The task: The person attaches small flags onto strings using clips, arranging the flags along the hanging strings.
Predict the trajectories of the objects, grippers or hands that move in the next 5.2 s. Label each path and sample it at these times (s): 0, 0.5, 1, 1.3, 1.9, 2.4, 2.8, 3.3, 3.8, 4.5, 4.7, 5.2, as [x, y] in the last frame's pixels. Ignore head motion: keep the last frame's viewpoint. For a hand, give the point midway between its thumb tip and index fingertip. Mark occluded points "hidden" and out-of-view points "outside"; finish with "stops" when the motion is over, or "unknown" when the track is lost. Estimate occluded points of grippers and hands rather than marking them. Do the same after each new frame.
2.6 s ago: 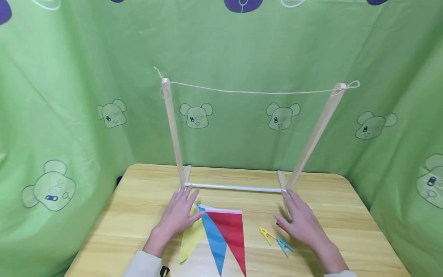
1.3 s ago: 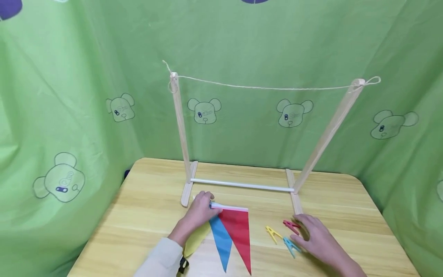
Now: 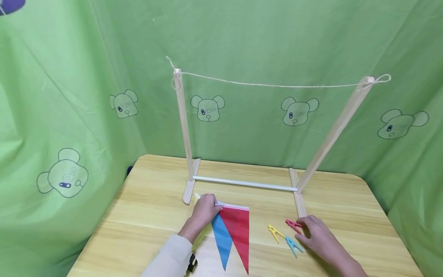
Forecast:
red triangular flag: [238, 227] [239, 226] [237, 223] [236, 222] [235, 219] [233, 214] [234, 208] [240, 197] [244, 186] [259, 171] [267, 164] [284, 148]
red clothespin: [293, 225] [293, 225] [293, 225] [293, 225] [294, 223] [296, 214] [298, 206] [304, 195] [308, 180] [322, 155] [327, 144] [341, 120]
left hand: [230, 207] [229, 205] [231, 202] [232, 202] [231, 199] [230, 193] [232, 186] [238, 177] [243, 168] [257, 154] [264, 147] [279, 128]

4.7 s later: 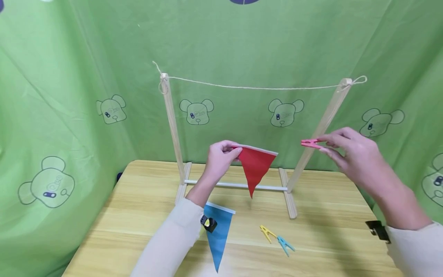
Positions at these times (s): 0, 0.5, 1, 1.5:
red triangular flag: [255, 165] [271, 148] [285, 133] [297, 119]
red clothespin: [311, 143] [323, 120] [331, 95] [331, 81]
left hand: [252, 148] [267, 130] [278, 114] [286, 103]
right hand: [328, 145] [340, 120] [351, 97] [349, 83]

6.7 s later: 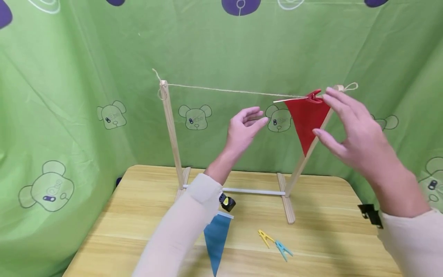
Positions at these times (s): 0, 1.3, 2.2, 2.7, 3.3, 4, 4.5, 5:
blue triangular flag: [217, 235] [217, 235] [217, 235] [217, 235] [217, 235] [216, 233] [218, 231] [221, 224]
blue clothespin: [282, 249] [282, 249] [282, 249] [282, 249] [282, 249] [283, 249] [285, 245] [284, 235]

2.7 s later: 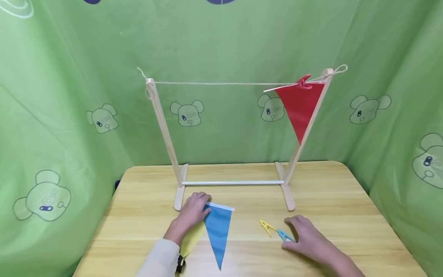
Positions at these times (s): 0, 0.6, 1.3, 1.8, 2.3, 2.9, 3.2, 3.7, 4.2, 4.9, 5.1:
blue triangular flag: [219, 228] [219, 228] [219, 226] [221, 224] [222, 217] [223, 206] [223, 198] [226, 185] [230, 167] [231, 148] [231, 143]
blue clothespin: [284, 236] [284, 236] [285, 235] [286, 231] [285, 222] [288, 207] [289, 195] [289, 179] [289, 156] [288, 127] [286, 117]
left hand: [222, 203] [222, 204] [220, 204] [221, 202] [222, 197] [221, 189] [221, 183] [222, 172] [224, 154] [224, 135] [225, 129]
right hand: [292, 231] [292, 237] [296, 238] [297, 232] [297, 222] [300, 207] [303, 196] [303, 179] [303, 157] [304, 129] [303, 121]

